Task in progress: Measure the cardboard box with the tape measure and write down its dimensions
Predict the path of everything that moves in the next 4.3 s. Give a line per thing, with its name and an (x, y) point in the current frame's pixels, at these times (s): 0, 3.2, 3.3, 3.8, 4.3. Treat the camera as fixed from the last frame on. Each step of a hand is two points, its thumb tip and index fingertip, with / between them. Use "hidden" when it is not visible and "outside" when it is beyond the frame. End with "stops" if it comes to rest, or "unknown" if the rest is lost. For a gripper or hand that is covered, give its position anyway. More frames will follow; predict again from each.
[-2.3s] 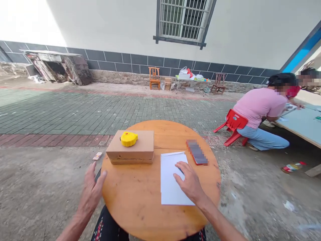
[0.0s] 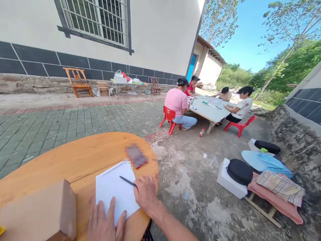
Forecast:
brown cardboard box: (38, 216) (38, 216) (38, 216) (38, 216) outside
yellow tape measure: (2, 231) (18, 195) (46, 171) (84, 167) (60, 175)
right hand: (135, 188)/(134, 187) outside outside/(27, 169) (77, 170)/(82, 163) (48, 194)/(53, 191)

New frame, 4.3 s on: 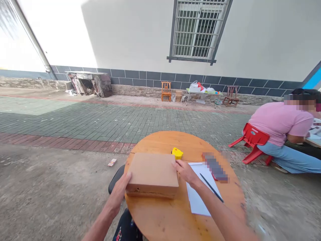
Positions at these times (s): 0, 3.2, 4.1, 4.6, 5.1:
brown cardboard box: (152, 174) (156, 189) stops
yellow tape measure: (177, 153) outside (199, 172) (206, 172) (205, 173)
left hand: (129, 172)/(133, 168) outside (130, 167)/(129, 172) (135, 167)/(130, 173) (135, 166)/(130, 173)
right hand: (173, 161)/(171, 161) outside (195, 171)/(191, 163) (201, 176)/(195, 168) (201, 177)/(195, 168)

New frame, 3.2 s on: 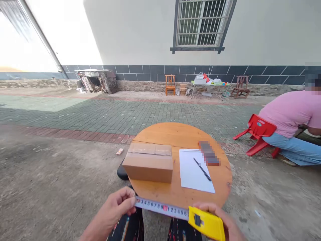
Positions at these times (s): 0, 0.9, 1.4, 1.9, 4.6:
yellow tape measure: (206, 224) (175, 143) (184, 145) (183, 146) (167, 190)
left hand: (140, 195)/(135, 204) (129, 145)/(128, 150) (133, 146)/(130, 152) (134, 146)/(130, 152) (150, 138)/(149, 141)
right hand: (206, 239)/(196, 208) (182, 150)/(181, 145) (187, 154)/(185, 149) (187, 156)/(185, 150) (151, 208)/(166, 176)

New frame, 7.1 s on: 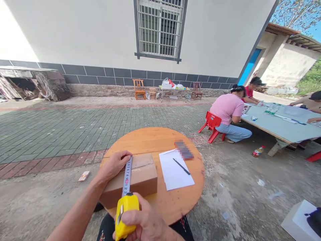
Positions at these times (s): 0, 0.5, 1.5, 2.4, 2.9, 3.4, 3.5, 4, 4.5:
yellow tape measure: (127, 215) (127, 220) (165, 228) (142, 212) (132, 204) (128, 195) (127, 192) (129, 208) (129, 216)
left hand: (131, 156)/(133, 158) (127, 153)/(127, 154) (132, 176)/(133, 168) (138, 151)/(136, 158) (130, 152)/(133, 151) (134, 152)/(133, 153) (134, 152)/(133, 152) (134, 155)/(133, 154) (134, 154)/(132, 155)
right hand: (123, 220)/(122, 203) outside/(120, 209) (161, 239)/(152, 215) unknown

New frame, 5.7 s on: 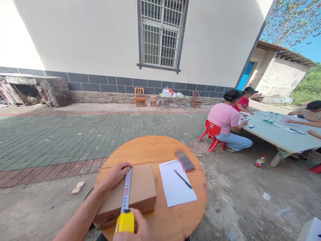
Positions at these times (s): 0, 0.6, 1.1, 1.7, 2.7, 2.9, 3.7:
yellow tape measure: (125, 224) (127, 226) (127, 225) outside outside outside outside
left hand: (129, 168)/(132, 170) (133, 164)/(131, 167) (133, 165)/(131, 167) (115, 168)/(121, 167) outside/(90, 231) outside/(86, 239) outside
right hand: outside/(120, 219) (116, 231)/(123, 211) (115, 229)/(121, 215) outside/(120, 227) outside outside outside

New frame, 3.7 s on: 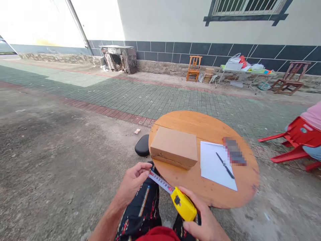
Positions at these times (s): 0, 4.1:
brown cardboard box: (174, 147) (181, 145)
yellow tape measure: (184, 204) (191, 129)
left hand: (152, 170)/(152, 167) (162, 153)/(159, 144)
right hand: (190, 226)/(178, 189) (201, 161)/(205, 147)

